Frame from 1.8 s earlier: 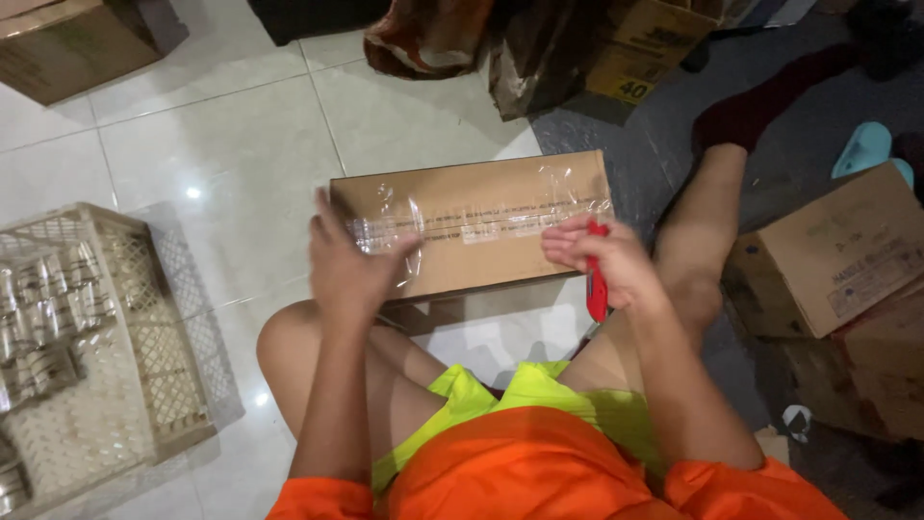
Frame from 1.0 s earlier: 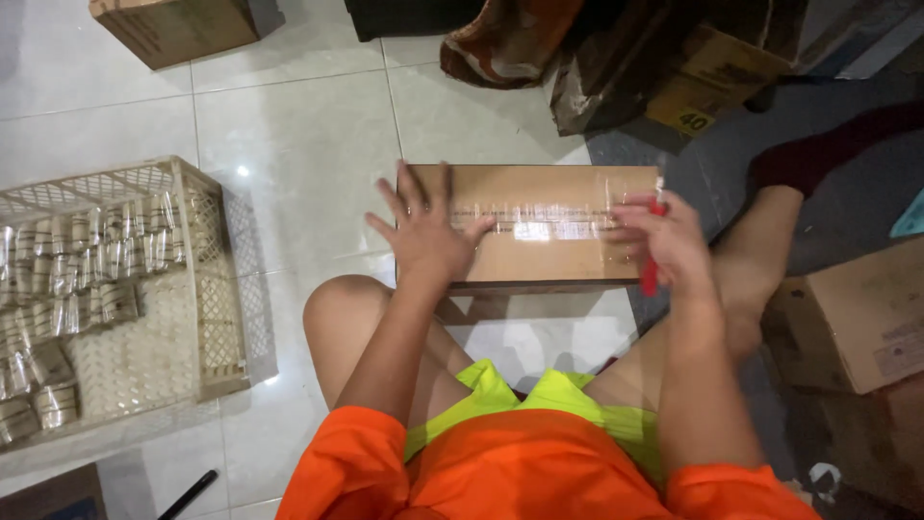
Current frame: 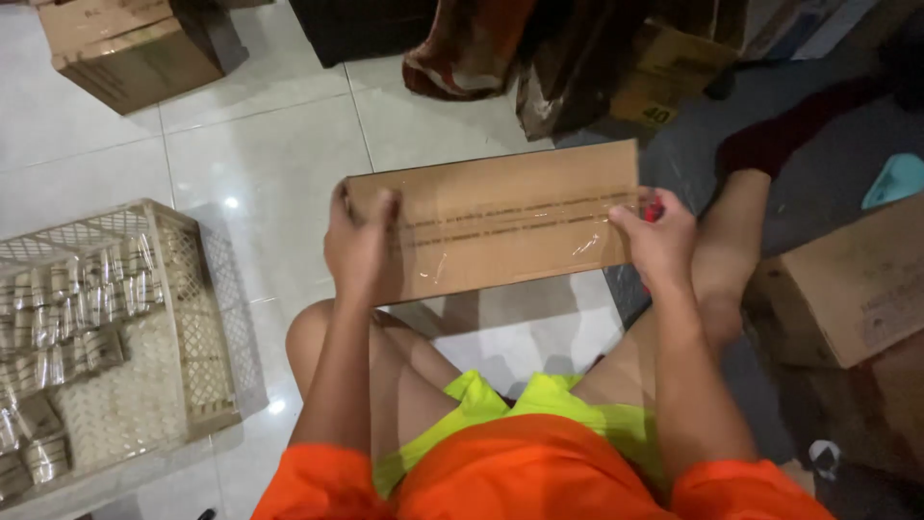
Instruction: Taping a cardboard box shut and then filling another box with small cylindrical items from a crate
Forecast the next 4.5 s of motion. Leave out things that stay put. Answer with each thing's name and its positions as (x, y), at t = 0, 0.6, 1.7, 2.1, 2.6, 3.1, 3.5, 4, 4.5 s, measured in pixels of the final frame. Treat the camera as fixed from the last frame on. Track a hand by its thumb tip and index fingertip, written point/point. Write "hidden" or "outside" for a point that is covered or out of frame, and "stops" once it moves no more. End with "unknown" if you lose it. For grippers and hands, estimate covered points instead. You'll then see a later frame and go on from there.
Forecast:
brown Mi Boyki cardboard box: (498, 220) (485, 198) (483, 194) (482, 194) (480, 194) (480, 199) (477, 201) (479, 203) (490, 192)
red utility knife: (653, 211) (636, 252) (480, 169) (481, 165) (475, 164) (488, 191) (506, 235) (532, 266) (642, 205)
left hand: (392, 187)/(342, 175) (472, 265)/(406, 203) (480, 272)/(459, 194) (482, 271)/(459, 194) (477, 270)/(459, 193) (466, 269)/(456, 193) (473, 270)/(455, 194) (476, 270)/(455, 192) (372, 157)/(360, 163)
right hand: (612, 211)/(639, 195) (635, 232)/(654, 218) (486, 194)/(477, 150) (489, 195)/(480, 152) (481, 186)/(470, 139) (496, 210)/(484, 178) (515, 245)/(502, 218) (552, 290)/(532, 253) (630, 194)/(637, 186)

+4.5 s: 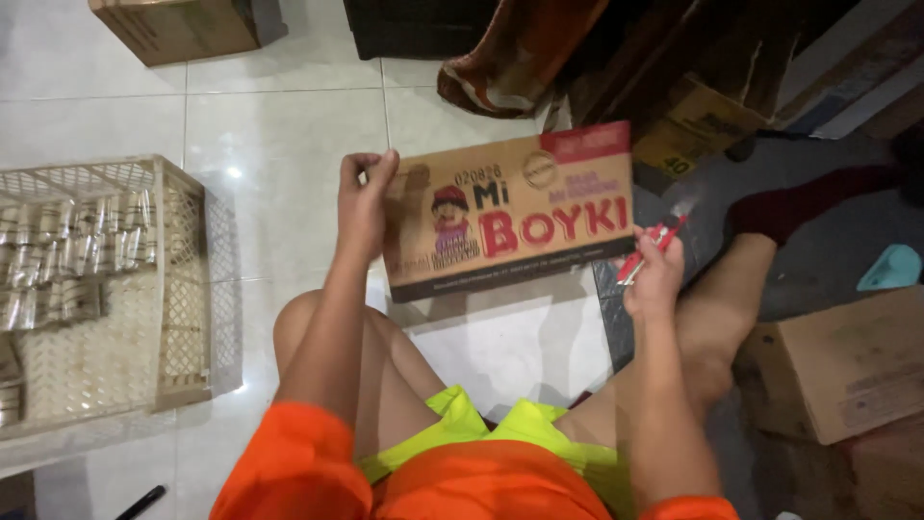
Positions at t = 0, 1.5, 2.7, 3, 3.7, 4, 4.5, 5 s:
brown Mi Boyki cardboard box: (508, 209) (509, 231) stops
red utility knife: (653, 248) (512, 208) (509, 207) (505, 192) (525, 262) (532, 286) (535, 291) (678, 252)
left hand: (402, 154)/(386, 157) (480, 298)/(490, 217) (489, 279)/(492, 217) (487, 290)/(485, 218) (471, 266)/(484, 217) (472, 269)/(484, 219) (490, 296)/(484, 220) (436, 199)/(362, 160)
right hand: (643, 235)/(651, 229) (522, 247)/(517, 199) (514, 255)/(517, 197) (514, 221)/(511, 178) (541, 284)/(530, 255) (550, 310)/(540, 278) (557, 325)/(545, 286) (663, 270)/(671, 262)

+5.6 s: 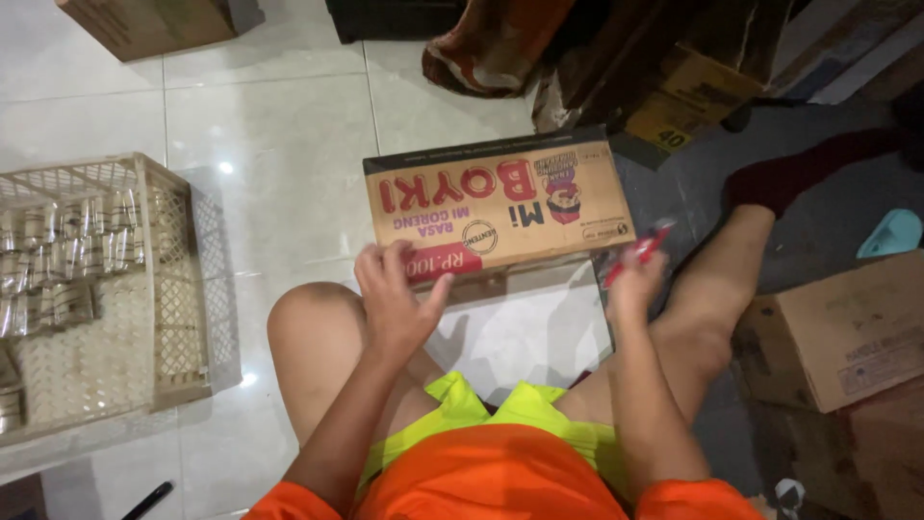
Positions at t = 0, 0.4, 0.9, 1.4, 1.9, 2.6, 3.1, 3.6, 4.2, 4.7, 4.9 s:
brown Mi Boyki cardboard box: (498, 208) (500, 211) (497, 209) (496, 209) (493, 211) (500, 217) (495, 202) (514, 173) (509, 189) stops
red utility knife: (635, 256) (516, 187) (500, 177) (493, 160) (511, 216) (526, 268) (607, 293) (651, 249) (531, 171) (512, 166) (511, 166)
left hand: (453, 279)/(408, 241) (495, 290)/(485, 200) (482, 280)/(483, 198) (479, 252)/(485, 197) (466, 252)/(479, 197) (477, 272)/(481, 204) (502, 264)/(456, 179) (417, 215)/(387, 229) (510, 262)/(482, 172) (501, 265)/(481, 174) (501, 263)/(481, 174)
right hand: (627, 247)/(640, 246) (519, 219)/(518, 175) (507, 215)/(506, 168) (500, 193)/(497, 148) (524, 239)/(510, 209) (535, 286)/(527, 263) (603, 315)/(599, 276) (637, 243)/(649, 240) (538, 201)/(538, 160) (523, 199)/(516, 158) (522, 200)/(517, 157)

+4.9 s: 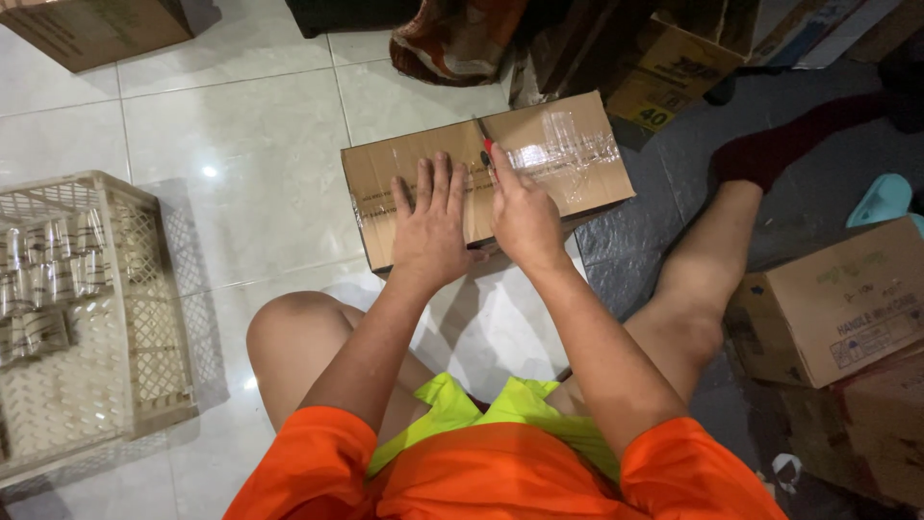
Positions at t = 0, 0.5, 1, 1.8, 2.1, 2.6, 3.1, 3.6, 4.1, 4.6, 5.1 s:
brown Mi Boyki cardboard box: (487, 182) (487, 182) (487, 182) (485, 181) (488, 186) (488, 194) (432, 207) (317, 187) (288, 190) (322, 180) (433, 299)
red utility knife: (489, 155) (490, 153) (490, 153) (493, 166) (505, 190) (507, 200) (536, 262) (532, 312) (523, 309) stops
left hand: (486, 257)/(459, 165) (484, 257)/(458, 166) (482, 257)/(458, 165) (471, 252)/(456, 167) (469, 254)/(459, 171) (460, 249)/(464, 181) (470, 264)/(465, 181) (268, 206)/(247, 182) (228, 200)/(202, 195) (335, 175)/(341, 187) (374, 317)/(414, 313)
right hand: (503, 189)/(496, 145) (502, 192)/(497, 144) (503, 189)/(498, 145) (505, 188)/(490, 156) (514, 204)/(501, 185) (519, 215)/(515, 208) (541, 274)/(528, 262) (545, 328)/(542, 320) (512, 317)/(504, 299) (520, 314)/(517, 287) (483, 321)/(518, 283)

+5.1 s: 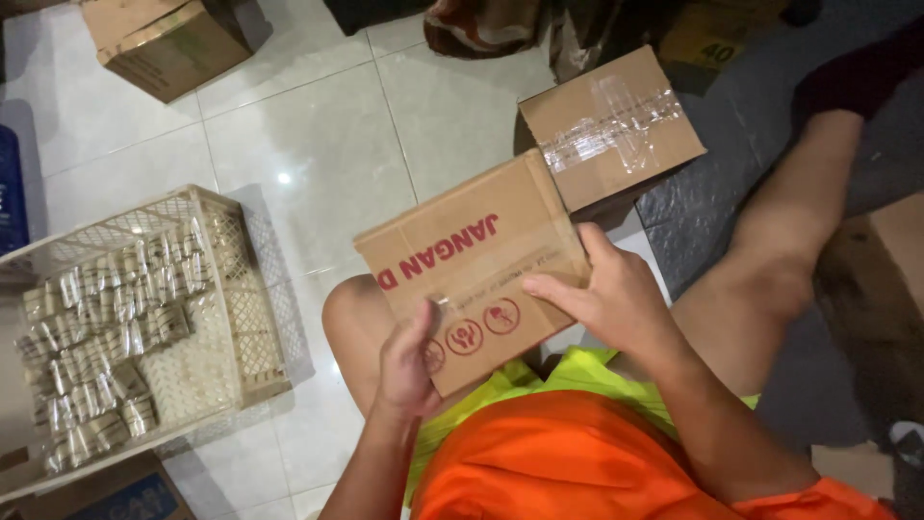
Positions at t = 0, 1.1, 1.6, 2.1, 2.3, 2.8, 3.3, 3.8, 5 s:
brown Mi Boyki cardboard box: (476, 272) (494, 295) (479, 283) (492, 295) (488, 305) (479, 300) (467, 293) (323, 135) (329, 110)
brown cardboard box half: (611, 133) (611, 133) (611, 133) (611, 133) (611, 133) (611, 133) (611, 133) (600, 146) (536, 199)
left hand: (422, 293)/(460, 287) (427, 328)/(478, 302) (408, 320)/(439, 290) (455, 346)/(459, 286) (484, 367)/(461, 286) (498, 358)/(492, 302) (474, 343)/(461, 297) (376, 166)/(325, 102) (532, 219)/(513, 198)
right hand: (527, 290)/(562, 250) (584, 262)/(604, 281) (583, 301)/(570, 234) (632, 243)/(565, 202) (558, 282)/(564, 214) (508, 317)/(574, 191) (538, 189)/(557, 152) (637, 165)/(683, 138) (609, 201)/(633, 163)

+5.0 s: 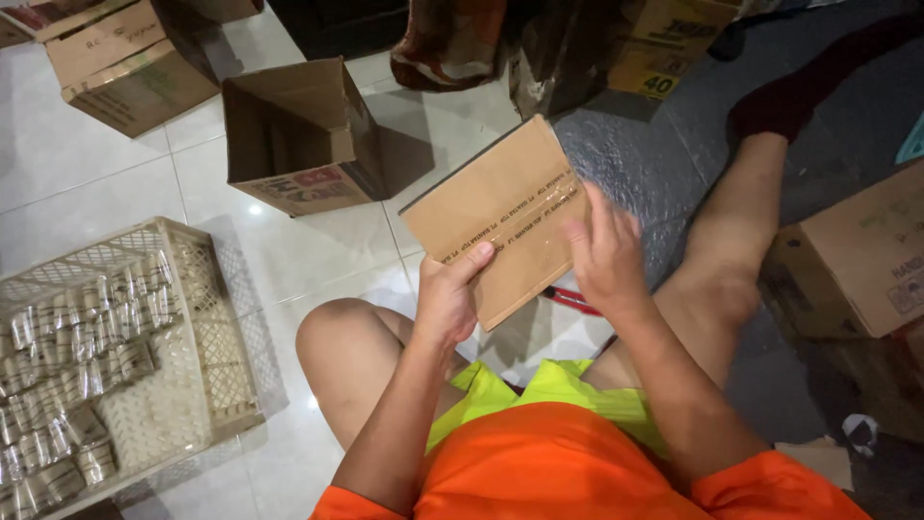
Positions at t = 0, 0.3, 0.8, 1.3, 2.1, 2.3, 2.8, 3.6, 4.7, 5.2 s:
brown cardboard box half: (501, 221) (493, 233) (498, 210) (478, 241) (473, 252) (469, 250) (484, 249) (515, 200) stops
red utility knife: (572, 299) (572, 299) (572, 299) (572, 299) (572, 299) (572, 299) (572, 299) (558, 316) outside outside
left hand: (496, 239)/(478, 220) (506, 264)/(491, 242) (525, 326)/(530, 319) (496, 277)/(486, 266) (489, 281)/(499, 268) (491, 291)/(497, 268) (473, 284)/(474, 262) (519, 265)/(517, 236) outside outside
right hand: (568, 221)/(587, 185) (572, 189)/(586, 219) (665, 166)/(613, 162) (549, 228)/(566, 190) (492, 225)/(562, 151) (489, 192)/(548, 153) (570, 186)/(573, 176) (559, 339)/(575, 320) unknown

